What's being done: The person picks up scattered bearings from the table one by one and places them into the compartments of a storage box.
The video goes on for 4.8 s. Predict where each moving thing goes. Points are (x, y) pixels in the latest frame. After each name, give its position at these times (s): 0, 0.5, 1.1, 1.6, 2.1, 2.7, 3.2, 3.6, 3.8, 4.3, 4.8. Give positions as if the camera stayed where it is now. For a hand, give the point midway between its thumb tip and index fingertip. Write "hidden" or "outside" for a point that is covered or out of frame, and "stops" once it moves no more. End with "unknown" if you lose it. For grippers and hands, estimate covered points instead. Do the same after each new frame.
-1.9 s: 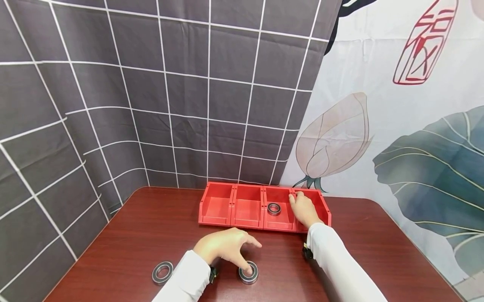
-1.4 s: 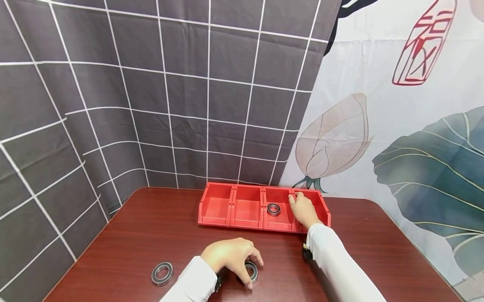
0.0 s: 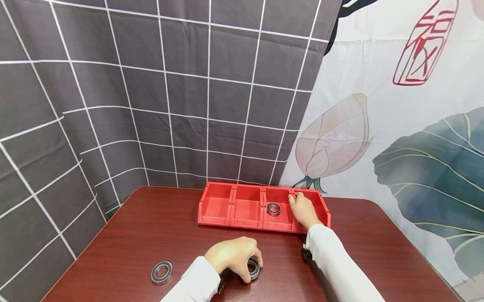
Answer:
metal ball bearing with black seal: (250, 269) (251, 254) (251, 232) (249, 219) (251, 210) (250, 207) (251, 206) (251, 206) (252, 207) hidden hidden
left hand: (256, 278) (259, 262) (260, 236) (258, 219) (259, 212) stops

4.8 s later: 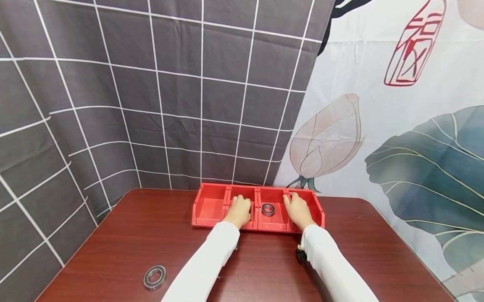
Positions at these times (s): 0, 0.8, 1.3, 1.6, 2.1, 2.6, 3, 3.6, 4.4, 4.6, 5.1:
left hand: (251, 212) (251, 211) (250, 212) (250, 211) (254, 207) (254, 201) (254, 203) (255, 209) (256, 218) (255, 221) (248, 229)

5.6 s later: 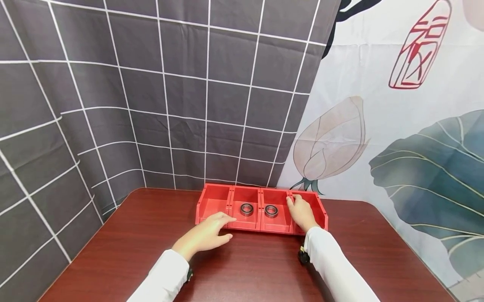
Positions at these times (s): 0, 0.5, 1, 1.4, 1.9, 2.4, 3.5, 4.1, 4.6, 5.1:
metal ball bearing with black seal: (158, 275) (158, 275) (158, 275) (158, 275) (158, 275) (158, 275) (161, 270) (168, 259) (178, 248) (189, 236)
left hand: (236, 230) (211, 228) (194, 229) (186, 245) (180, 258) (178, 268) (168, 278) (176, 261) (188, 249) (198, 236)

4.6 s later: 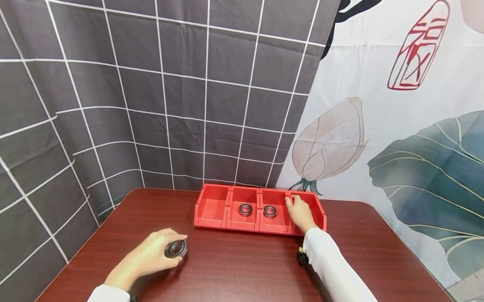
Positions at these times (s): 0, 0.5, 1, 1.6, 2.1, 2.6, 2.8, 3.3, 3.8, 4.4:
metal ball bearing with black seal: (176, 248) (187, 237) (194, 226) (201, 215) (208, 208) (211, 202) (213, 200) (215, 197) (217, 197) (218, 200)
left hand: (186, 250) (196, 237) (203, 225) (209, 215) (215, 207) (218, 202) (219, 200) (221, 197) (223, 198) (224, 202)

